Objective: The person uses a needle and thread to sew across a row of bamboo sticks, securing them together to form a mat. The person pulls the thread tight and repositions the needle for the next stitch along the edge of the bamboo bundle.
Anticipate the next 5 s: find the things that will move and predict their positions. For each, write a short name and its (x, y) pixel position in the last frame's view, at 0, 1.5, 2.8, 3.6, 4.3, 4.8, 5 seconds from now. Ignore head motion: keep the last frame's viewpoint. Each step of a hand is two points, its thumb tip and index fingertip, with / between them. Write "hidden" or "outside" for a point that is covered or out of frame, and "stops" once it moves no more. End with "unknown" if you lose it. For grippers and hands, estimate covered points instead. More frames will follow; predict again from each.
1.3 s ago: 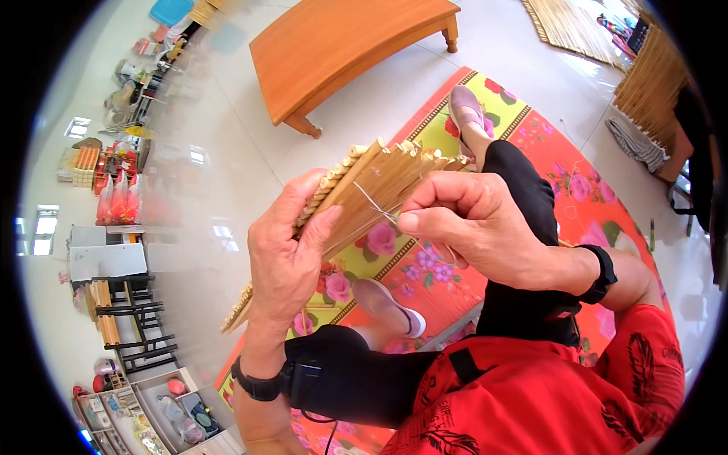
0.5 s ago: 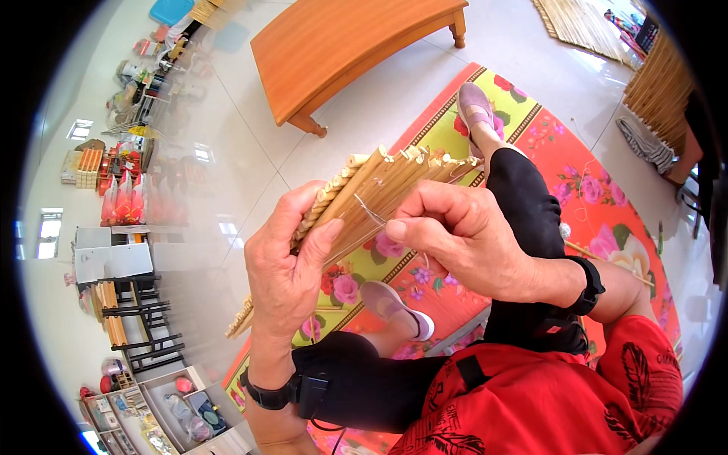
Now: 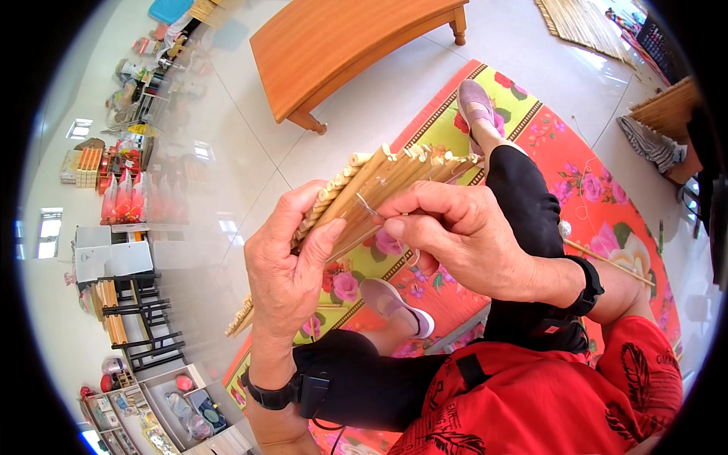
bamboo stick mat: (357, 205) hidden (394, 254) (423, 244) (429, 243) (425, 246) (417, 214)
needle with white thread: (372, 212) (373, 212) (471, 303) (495, 317) (498, 315) (487, 311) (466, 302)
right hand: (395, 221)/(384, 220) (402, 225)/(384, 221) (469, 276)/(449, 276) (499, 298)/(485, 299) (497, 299)/(481, 298) (488, 292)/(479, 293) (488, 305)/(485, 309)

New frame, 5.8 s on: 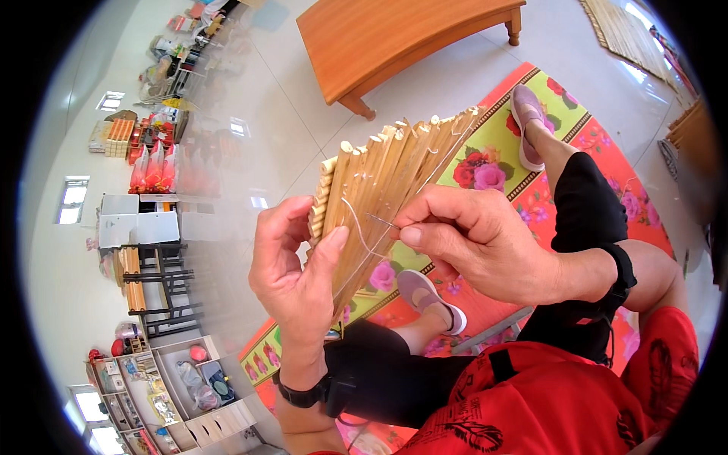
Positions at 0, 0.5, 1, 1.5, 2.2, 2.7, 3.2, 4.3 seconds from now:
bamboo stick mat: (375, 193) (361, 201) (362, 203) (375, 199) (377, 201) (415, 225) (478, 242) hidden
needle with white thread: (383, 222) (356, 229) (360, 229) (374, 228) (375, 229) (428, 258) (525, 302) (527, 312)
left hand: (339, 230)/(304, 200) (331, 238)/(294, 210) (339, 241)/(302, 213) (348, 244)/(312, 212) (351, 241)/(315, 212) (400, 265)/(382, 241) (484, 306)/(505, 290) unknown
right hand: (409, 228)/(404, 235) (386, 238)/(376, 243) (390, 238)/(381, 246) (406, 243)/(394, 253) (405, 242)/(395, 252) (445, 268)/(434, 277) (536, 299)/(522, 302) (535, 297)/(520, 305)

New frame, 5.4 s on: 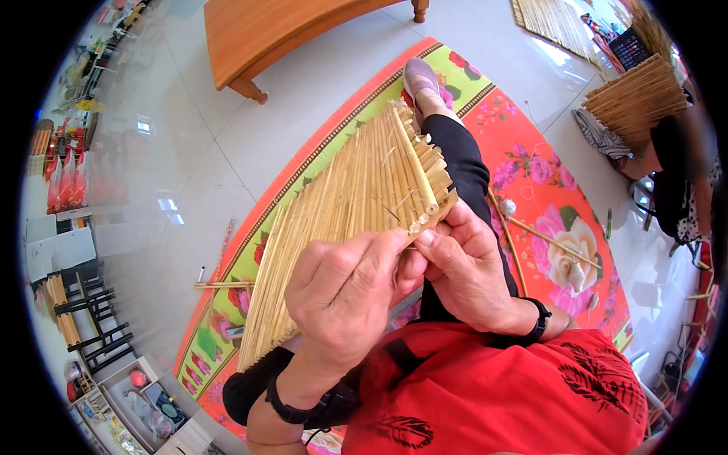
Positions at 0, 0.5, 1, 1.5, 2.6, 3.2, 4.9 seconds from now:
bamboo stick mat: (347, 205) (289, 271) (201, 296) (210, 285) (255, 286) (270, 288) (277, 291)
needle with white thread: (392, 214) (283, 263) (288, 287) (280, 285) (291, 214) (329, 184) hidden
left hand: (387, 258)/(395, 230) (286, 306)/(276, 287) (267, 319)/(259, 307) (274, 308)/(256, 280) (325, 348)/(296, 310) (316, 342)/(318, 340) (278, 377)/(297, 351)
right hand: (426, 230)/(423, 230) (472, 196)/(456, 186) (298, 288)/(296, 279) (279, 278)/(278, 276) (295, 156)/(287, 194) (314, 117)/(324, 145) unknown

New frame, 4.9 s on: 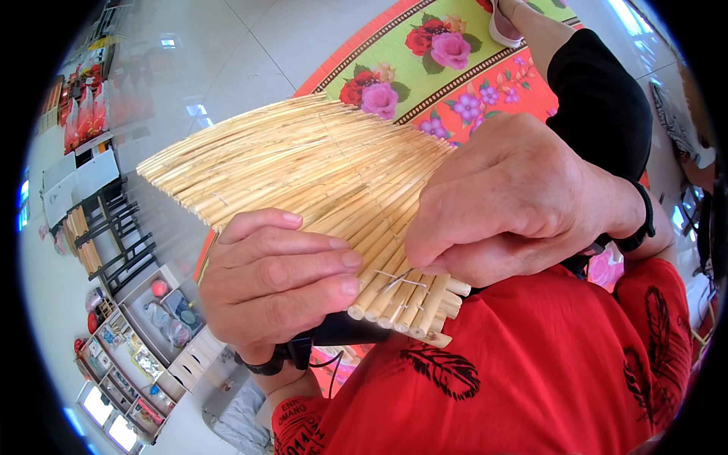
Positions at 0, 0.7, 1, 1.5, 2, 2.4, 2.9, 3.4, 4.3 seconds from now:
bamboo stick mat: (330, 188) (329, 186) (330, 186) (317, 172) (385, 146) (372, 159) (380, 166) (385, 173) (393, 167)
needle with white thread: hidden (400, 280) (403, 278) (428, 228) (477, 77) (463, 67) (531, 123) (525, 112) (513, 94)
left hand: (321, 322)/(351, 280) (330, 314)/(351, 279) (331, 314)/(353, 280) (361, 259)/(368, 222) (372, 131)/(382, 78) (390, 129)/(399, 72) (405, 143)/(395, 82) (400, 145)/(400, 93) (406, 138)/(417, 86)

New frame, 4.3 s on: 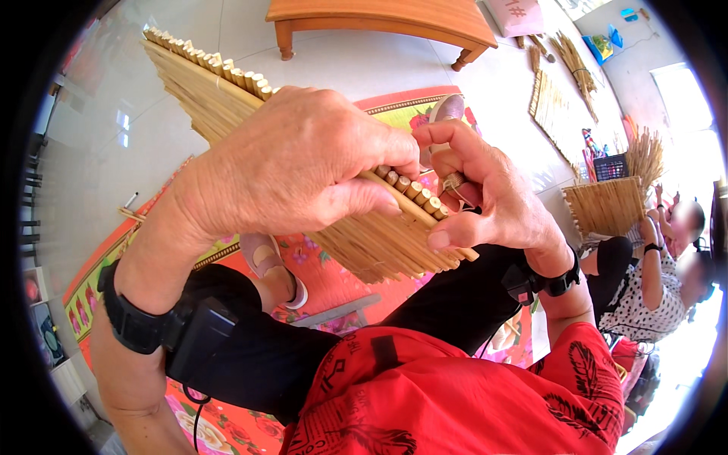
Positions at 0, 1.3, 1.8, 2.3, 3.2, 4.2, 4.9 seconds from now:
bamboo stick mat: (353, 227) (330, 203) (344, 191) (375, 186) (368, 175) (370, 124) (365, 123)
needle with white thread: (453, 191) (416, 212) (400, 251) (385, 250) (403, 221) (372, 148) (370, 143)
left hand: (376, 205)/(397, 171) (365, 244)/(400, 218) (372, 240)/(417, 212) (374, 192)/(401, 153) (369, 186)/(392, 149) (344, 133)/(333, 107) (344, 133)/(329, 107)
right hand: (429, 242)/(417, 140) (404, 253)/(389, 239) (409, 260)/(402, 257) (392, 288)/(398, 281) (429, 261)/(428, 267) (393, 171)/(390, 172) (386, 170)/(389, 176)

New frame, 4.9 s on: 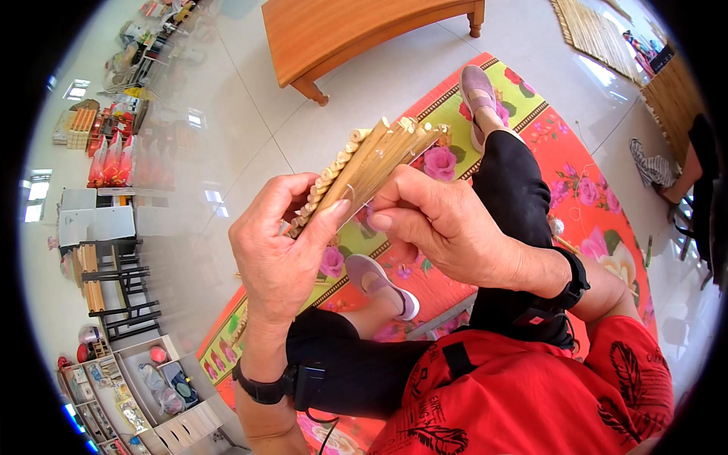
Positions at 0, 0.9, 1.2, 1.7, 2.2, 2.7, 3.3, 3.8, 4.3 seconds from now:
bamboo stick mat: (355, 182) (333, 178) (315, 179) (256, 193) (249, 188) (243, 184) (250, 187) (258, 186) (315, 164)
needle with white thread: (359, 201) (377, 161) (374, 180) (241, 170) (232, 161) (224, 177) (237, 171) (245, 168) (320, 186)
left hand: (340, 201)/(321, 186) (315, 201)/(295, 186) (291, 206)/(274, 191) (227, 175)/(224, 159) unknown
right hand: (380, 218)/(389, 218) (400, 173)/(394, 175) (412, 161)/(404, 169) (261, 161)/(288, 173) (244, 168)/(272, 177) (252, 174)/(253, 179) (263, 170)/(249, 167) (270, 160)/(257, 168) (343, 178)/(331, 187)

